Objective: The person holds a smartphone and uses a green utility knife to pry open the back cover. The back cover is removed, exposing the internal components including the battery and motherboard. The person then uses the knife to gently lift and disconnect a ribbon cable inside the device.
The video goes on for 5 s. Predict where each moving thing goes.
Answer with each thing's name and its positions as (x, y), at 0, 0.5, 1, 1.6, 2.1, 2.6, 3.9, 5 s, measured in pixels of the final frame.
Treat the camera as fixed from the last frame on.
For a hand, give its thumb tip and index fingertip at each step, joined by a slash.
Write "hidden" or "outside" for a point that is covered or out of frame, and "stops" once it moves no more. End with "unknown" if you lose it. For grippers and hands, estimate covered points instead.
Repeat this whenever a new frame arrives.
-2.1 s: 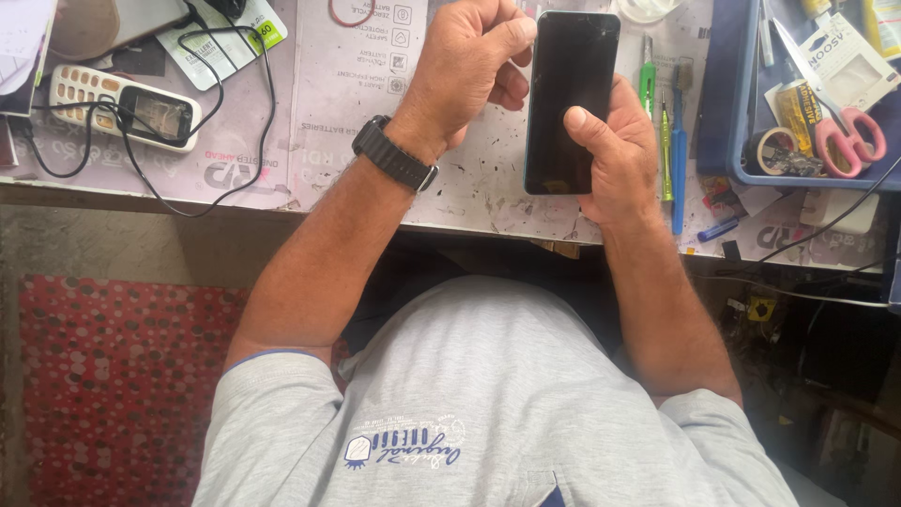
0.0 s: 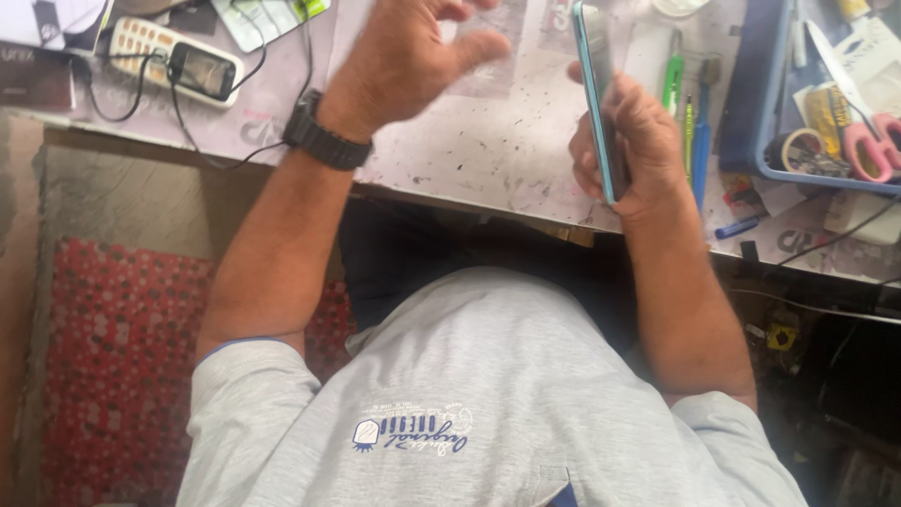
light blue smartphone: (597, 103) (612, 112) (603, 132) (596, 144) (587, 150) (588, 153) (596, 144) (587, 113)
left hand: (507, 40)/(506, 1) (601, 57)/(603, 20) (584, 99)/(576, 50) (586, 120)/(583, 67) (582, 128)/(569, 71) (584, 131)/(565, 76) (600, 142)/(594, 82) (554, 84)/(585, 33)
right hand: (640, 91)/(573, 74) (671, 116)/(566, 73) (616, 151)/(561, 78) (599, 166)/(565, 81) (594, 167)/(562, 82) (594, 167)/(563, 81) (615, 114)/(581, 57) (555, 155)/(615, 49)

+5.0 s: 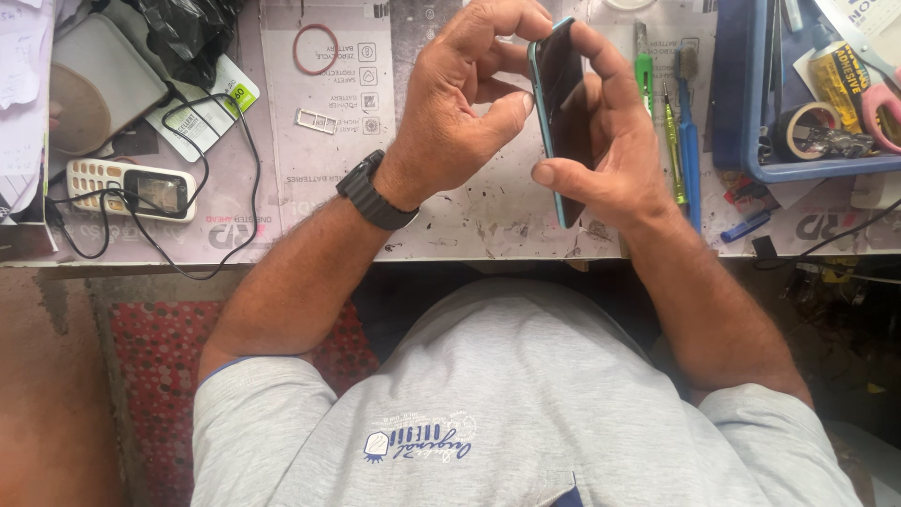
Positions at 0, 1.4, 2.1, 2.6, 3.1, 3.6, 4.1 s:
left hand: (518, 98)/(538, 44) (524, 77)/(543, 20) (517, 84)/(542, 43) (507, 78)/(526, 22) (512, 93)/(526, 27) (518, 101)/(548, 52) (527, 113)/(557, 70)
right hand: (536, 170)/(581, 41) (549, 128)/(604, 20) (555, 107)/(600, 14) (554, 101)/(594, 22) (554, 105)/(590, 18) (563, 86)/(590, 18) (573, 87)/(575, 45)

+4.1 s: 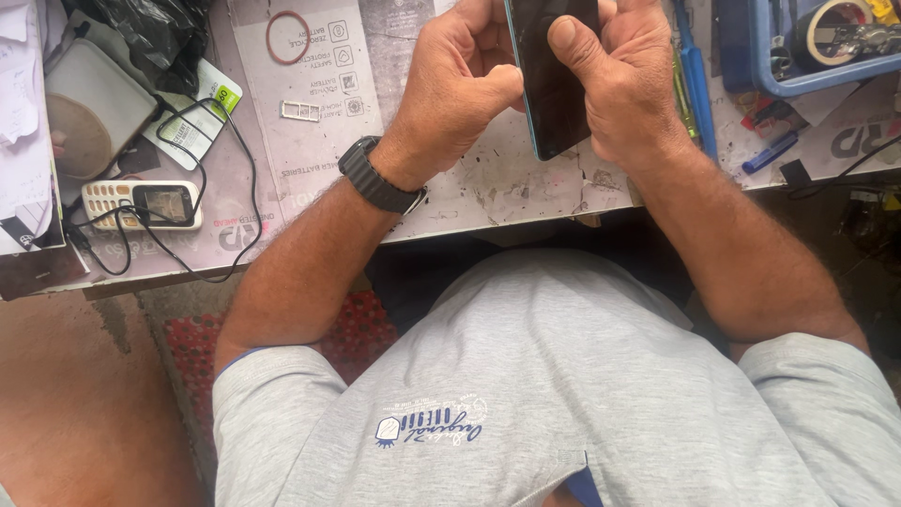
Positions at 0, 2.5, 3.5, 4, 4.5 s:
light blue smartphone: (556, 56) (547, 53) (518, 18) (511, 46) (506, 49)
left hand: (520, 70)/(544, 18) (504, 110)/(543, 26) (493, 82)/(512, 6) (476, 88)/(497, 28) (473, 86)/(484, 27)
right hand: (561, 32)/outside (562, 6)/(548, 17) outside unknown

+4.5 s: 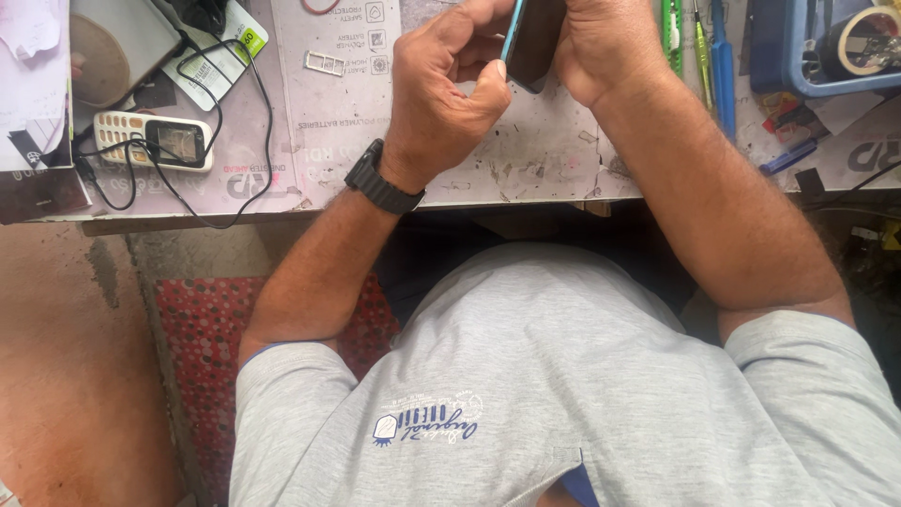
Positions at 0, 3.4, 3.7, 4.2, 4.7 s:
light blue smartphone: (535, 31) (524, 21) (540, 1) stops
left hand: (498, 65)/(517, 5) (503, 76)/outside (511, 82)/outside outside outside

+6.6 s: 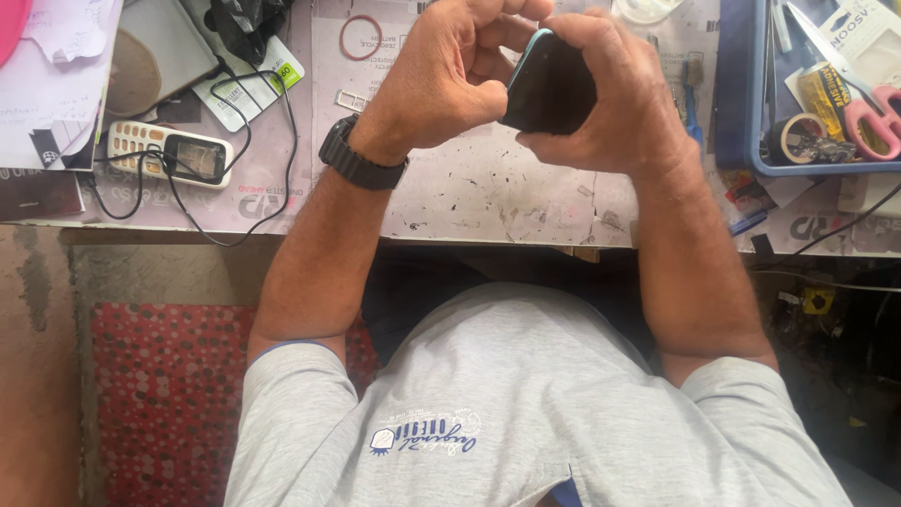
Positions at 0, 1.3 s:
left hand: (496, 87)/(552, 14) (512, 85)/(540, 64)
right hand: (523, 124)/(551, 27) (547, 141)/(560, 48)

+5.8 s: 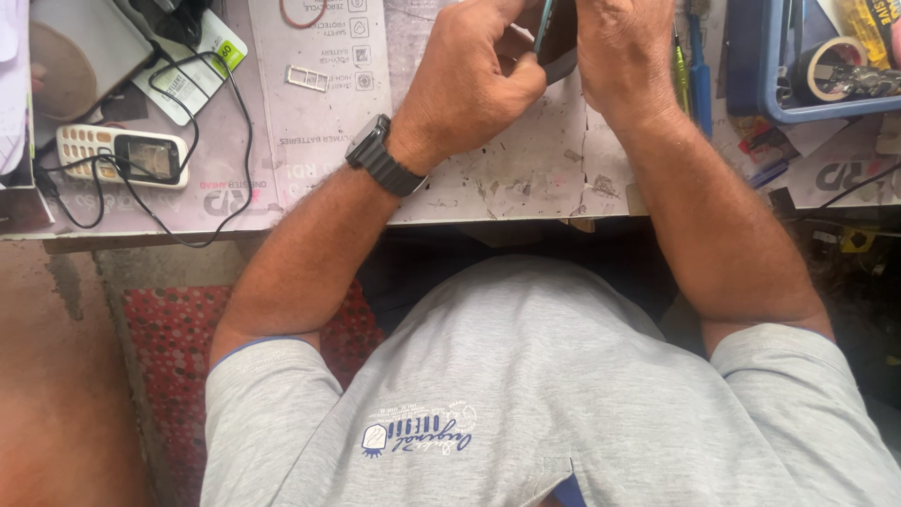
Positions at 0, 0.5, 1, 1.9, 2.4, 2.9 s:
light blue smartphone: (558, 31) (531, 41) (509, 46) (509, 41) (510, 45) (525, 34)
left hand: (525, 57)/outside (505, 88)/(525, 4) (479, 91)/(504, 35) (473, 94)/(489, 34) (482, 90)/(489, 26) outside

